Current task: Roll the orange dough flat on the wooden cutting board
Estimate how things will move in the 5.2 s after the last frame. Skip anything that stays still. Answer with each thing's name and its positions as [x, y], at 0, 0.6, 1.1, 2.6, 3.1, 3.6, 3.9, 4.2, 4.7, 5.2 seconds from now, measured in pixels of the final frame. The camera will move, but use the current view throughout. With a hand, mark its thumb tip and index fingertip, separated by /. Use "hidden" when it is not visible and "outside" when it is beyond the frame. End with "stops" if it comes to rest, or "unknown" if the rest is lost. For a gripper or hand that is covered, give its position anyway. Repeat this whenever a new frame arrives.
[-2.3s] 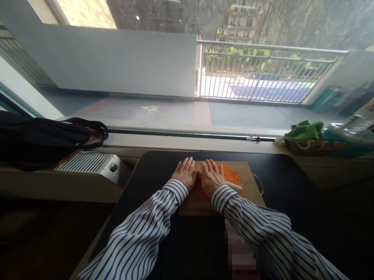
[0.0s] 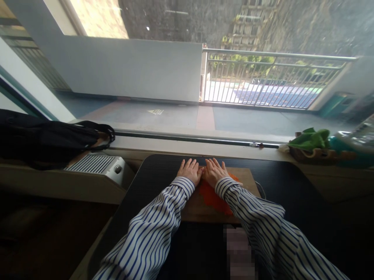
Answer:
wooden rolling pin: [217, 178] [216, 190] [206, 193] [211, 166] [212, 167] [213, 168] [210, 166] [210, 170] [224, 165] [238, 166]
left hand: [202, 168]/[199, 163] [194, 190]/[194, 178] [192, 196]/[194, 189] [203, 170]/[202, 167] [204, 171]/[203, 169] [205, 172]/[204, 169] [204, 173]/[201, 169] [205, 178]/[203, 174] [203, 168]/[201, 158] [195, 177]/[188, 169]
right hand: [205, 168]/[206, 160] [199, 192]/[200, 177] [222, 201]/[215, 187] [222, 168]/[217, 162] [225, 169]/[219, 164] [226, 169]/[220, 164] [222, 166]/[217, 161] [221, 168]/[215, 164] [241, 174]/[239, 169] [249, 180]/[249, 177]

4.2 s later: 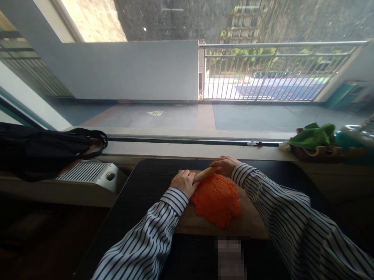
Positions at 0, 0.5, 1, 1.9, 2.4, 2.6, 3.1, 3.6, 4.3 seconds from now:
wooden rolling pin: [203, 174] [218, 168] [233, 168] [230, 169] [209, 186] [205, 181] [200, 176] [197, 178] [204, 179]
left hand: [198, 183]/[196, 178] [194, 173]/[193, 162] [188, 182]/[181, 174] [185, 180]/[180, 171] [199, 192]/[197, 183] [198, 190]/[195, 187] [192, 186]/[188, 185] [194, 185]/[189, 186] [203, 186]/[202, 175]
right hand: [215, 171]/[209, 167] [236, 178]/[234, 172] [245, 184]/[245, 180] [244, 182]/[241, 178] [227, 188]/[220, 180] [222, 178]/[215, 171] [212, 171]/[204, 166] [195, 159]/[195, 161] [203, 168]/[200, 161]

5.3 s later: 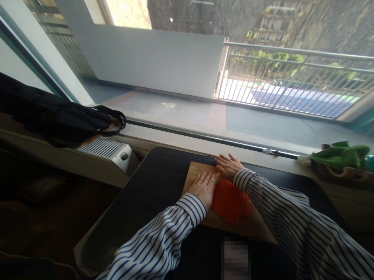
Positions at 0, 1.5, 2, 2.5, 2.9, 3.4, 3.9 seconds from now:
wooden rolling pin: [216, 178] [214, 170] [214, 172] [216, 175] [218, 176] [219, 178] [216, 172]
left hand: [213, 186]/[214, 175] [203, 183]/[212, 171] [206, 178]/[212, 171] [208, 179]/[216, 174] [210, 182]/[215, 177] [211, 183]/[216, 178] [210, 174]/[210, 169]
right hand: [218, 167]/[214, 159] [217, 158]/[213, 158] [218, 162]/[215, 155] [224, 168]/[222, 159] [228, 173]/[226, 163] [229, 175]/[228, 166] [222, 164]/[220, 158]

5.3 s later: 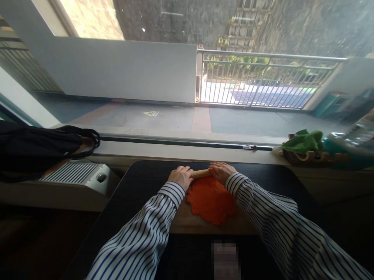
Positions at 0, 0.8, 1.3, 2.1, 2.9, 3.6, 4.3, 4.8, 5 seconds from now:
wooden rolling pin: [200, 173] [201, 171] [201, 176] [200, 177] [200, 178] [202, 184] [205, 190] [202, 170] [201, 172]
left hand: [192, 178]/[194, 172] [191, 175]/[196, 170] [192, 180]/[197, 175] [193, 177]/[194, 174] [193, 180]/[193, 175] [193, 191]/[197, 183] [193, 196]/[196, 188] [190, 174]/[194, 172] [189, 176]/[192, 173]
right hand: [209, 169]/[208, 170] [209, 164]/[207, 167] [207, 170]/[205, 165] [207, 169]/[205, 163] [205, 172]/[205, 164] [211, 184]/[210, 172] [221, 201]/[215, 184] [214, 170]/[210, 165] [213, 171]/[208, 167]

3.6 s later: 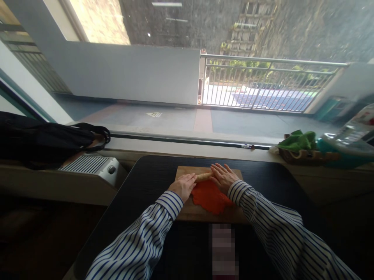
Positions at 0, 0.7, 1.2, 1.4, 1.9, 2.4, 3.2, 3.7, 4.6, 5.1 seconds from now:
wooden rolling pin: [203, 177] [205, 182] [203, 165] [201, 167] [202, 170] [204, 172] [205, 177] [202, 173] [204, 176] [204, 170]
left hand: [194, 183]/[197, 176] [194, 187]/[197, 180] [192, 168]/[195, 166] [190, 170]/[194, 167] [193, 175]/[195, 172] [194, 175]/[196, 173] [200, 179]/[198, 172] [201, 171]/[195, 162] [202, 179]/[199, 169] [201, 165]/[198, 159]
right hand: [211, 177]/[210, 167] [219, 192]/[214, 177] [214, 165]/[210, 161] [213, 166]/[208, 163] [215, 168]/[210, 165] [217, 171]/[213, 170] [211, 177]/[211, 166] [206, 166]/[208, 159] [209, 175]/[212, 165] unknown

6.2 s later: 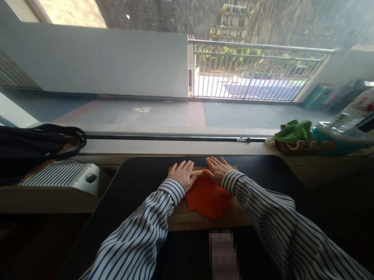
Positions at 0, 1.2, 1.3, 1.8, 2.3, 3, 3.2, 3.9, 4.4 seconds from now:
wooden rolling pin: [200, 173] [206, 180] [207, 180] [207, 172] [207, 170] [207, 177] [207, 174] [208, 177] [209, 183]
left hand: [198, 174]/[194, 163] [204, 184]/[203, 176] [206, 181]/[204, 169] [205, 164]/[201, 155] [204, 162]/[201, 155] [205, 172]/[201, 162] [203, 165]/[200, 157] [206, 172]/[200, 163] [207, 182]/[201, 169]
right hand: [203, 171]/[206, 160] [214, 174]/[213, 166] [214, 172]/[212, 164] [211, 159]/[210, 152] [211, 156]/[209, 153] [211, 168]/[211, 159] [210, 161]/[209, 155] [210, 169]/[210, 161] [215, 182]/[215, 169]

